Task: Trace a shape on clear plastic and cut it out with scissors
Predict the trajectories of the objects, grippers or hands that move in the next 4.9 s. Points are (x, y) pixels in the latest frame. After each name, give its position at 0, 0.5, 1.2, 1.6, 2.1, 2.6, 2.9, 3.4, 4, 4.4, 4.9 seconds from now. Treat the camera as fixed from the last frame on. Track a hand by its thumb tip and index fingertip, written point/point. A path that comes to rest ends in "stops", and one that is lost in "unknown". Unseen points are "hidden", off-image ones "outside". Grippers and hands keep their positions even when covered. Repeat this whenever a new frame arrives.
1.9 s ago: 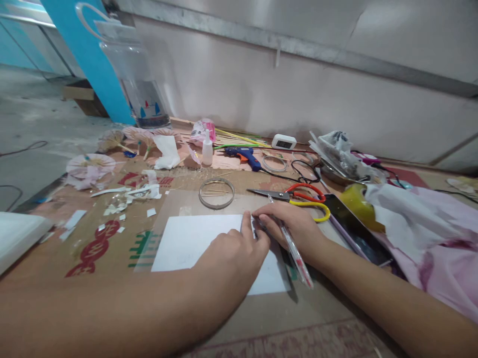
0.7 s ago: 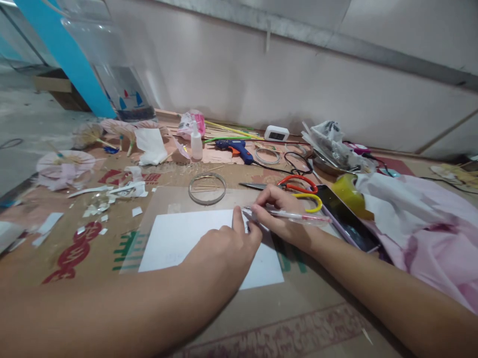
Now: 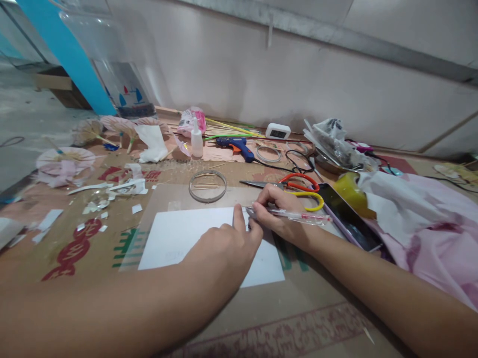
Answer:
clear pen with pink markings: (286, 215) (285, 214) (286, 214) (290, 213) (303, 207) (299, 207) (297, 208) (295, 208) (295, 208) (295, 208) (297, 202)
left hand: (236, 243)/(248, 223) (236, 244)/(249, 223) (235, 242)/(248, 223) (235, 243)/(249, 223) (234, 244)/(249, 225) (235, 245)/(248, 226) (235, 246)/(248, 226) (235, 244)/(248, 225) (235, 245)/(248, 225) (234, 246)/(248, 225) (236, 220)/(238, 220)
right hand: (254, 206)/(261, 211) (252, 206)/(261, 211) (253, 206)/(261, 210) (256, 203)/(262, 206) (263, 193)/(273, 200) (263, 198)/(271, 205) (262, 198)/(270, 206) (260, 198)/(269, 205) (260, 198)/(270, 205) (259, 198)/(269, 205) (261, 193)/(272, 201)

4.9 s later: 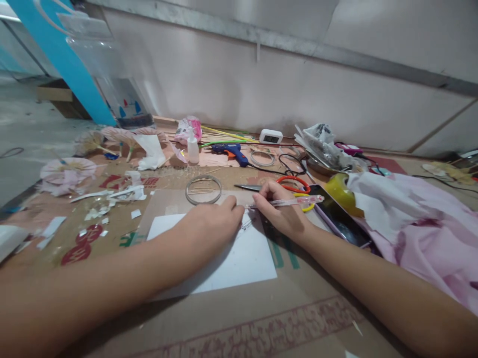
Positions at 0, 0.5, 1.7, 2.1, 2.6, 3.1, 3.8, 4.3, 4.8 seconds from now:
clear pen with pink markings: (287, 203) (286, 203) (287, 205) (286, 206) (286, 206) (286, 206) (291, 215) (290, 216) (281, 218)
left hand: (230, 221)/(233, 222) (219, 206)/(226, 210) (195, 183)/(191, 188) (198, 187)/(193, 191) (198, 188)/(195, 192) (199, 189)/(194, 192) (232, 196)/(229, 202) (238, 203)/(236, 209) (236, 244)/(244, 235)
right hand: (254, 195)/(264, 202) (253, 195)/(260, 200) (253, 196)/(259, 203) (253, 197)/(258, 203) (253, 199)/(258, 204) (252, 198)/(257, 204) (256, 194)/(248, 191) (252, 200)/(251, 203) (249, 202)/(249, 202)

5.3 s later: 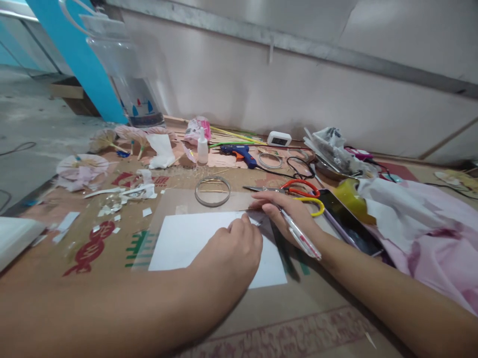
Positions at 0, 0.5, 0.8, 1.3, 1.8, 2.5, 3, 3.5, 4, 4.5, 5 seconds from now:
clear pen with pink markings: (296, 231) (292, 240) (291, 240) (290, 240) (290, 243) (290, 242) (290, 242) (289, 242) (306, 230) (287, 224) (286, 221)
right hand: (261, 205)/(251, 198) (256, 212)/(249, 208) (255, 213)/(248, 209) (255, 216)/(246, 212) (254, 216)/(246, 212) (254, 216)/(246, 215) (254, 216)/(246, 216) (254, 217)/(246, 214) (271, 209)/(251, 203) (257, 215)/(261, 214) (256, 214)/(263, 216)

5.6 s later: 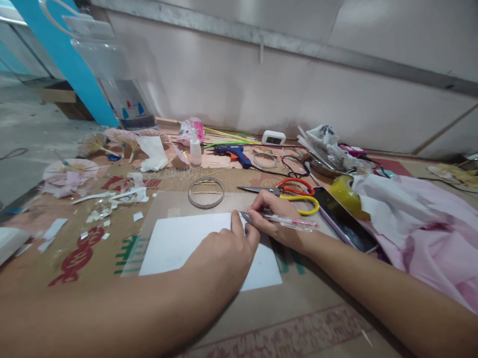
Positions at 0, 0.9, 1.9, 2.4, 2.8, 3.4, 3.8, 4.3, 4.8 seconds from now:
clear pen with pink markings: (279, 220) (279, 220) (288, 213) stops
left hand: (235, 246)/(247, 225) (236, 247)/(248, 224) (235, 245)/(246, 227) (234, 246)/(246, 227) (235, 248)/(246, 229) (235, 247)/(247, 229) (236, 247)/(247, 229) (234, 248)/(247, 229) (231, 230)/(236, 229)
right hand: (249, 213)/(256, 215) (248, 213)/(256, 215) (256, 201)/(259, 205) (256, 204)/(266, 209) stops

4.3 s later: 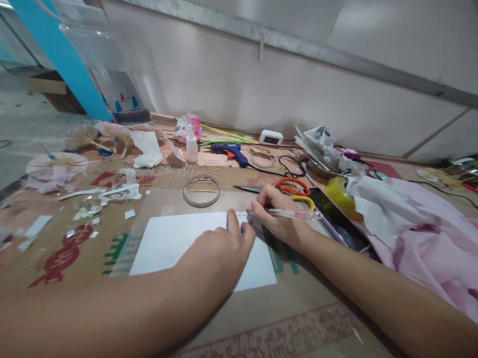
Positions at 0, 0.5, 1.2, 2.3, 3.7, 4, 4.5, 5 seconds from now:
left hand: (229, 247)/(243, 228) (226, 229)/(232, 228) (219, 208)/(222, 210) (193, 188)/(196, 196) (218, 198)/(218, 200) (220, 194)/(221, 194) (246, 200)/(243, 200) unknown
right hand: (253, 204)/(262, 209) (254, 203)/(264, 208) (256, 198)/(265, 204) (254, 201)/(263, 207) (252, 198)/(245, 196) (261, 186)/(252, 190) (264, 184)/(255, 190) (258, 190)/(250, 192)

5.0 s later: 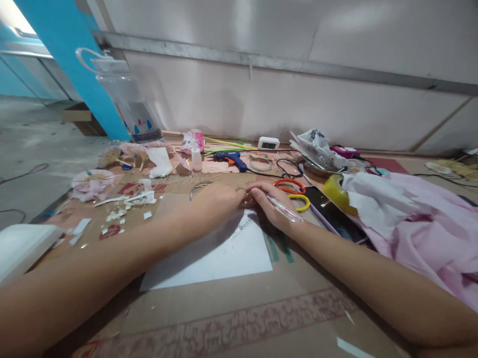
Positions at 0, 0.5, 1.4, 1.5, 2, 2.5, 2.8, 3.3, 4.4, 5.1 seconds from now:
clear pen with pink markings: (281, 207) (272, 223) (272, 229) stops
right hand: (252, 189)/(246, 192) (244, 204)/(238, 202) (243, 208)/(238, 208) (243, 208)/(237, 208) (243, 210)/(237, 209) stops

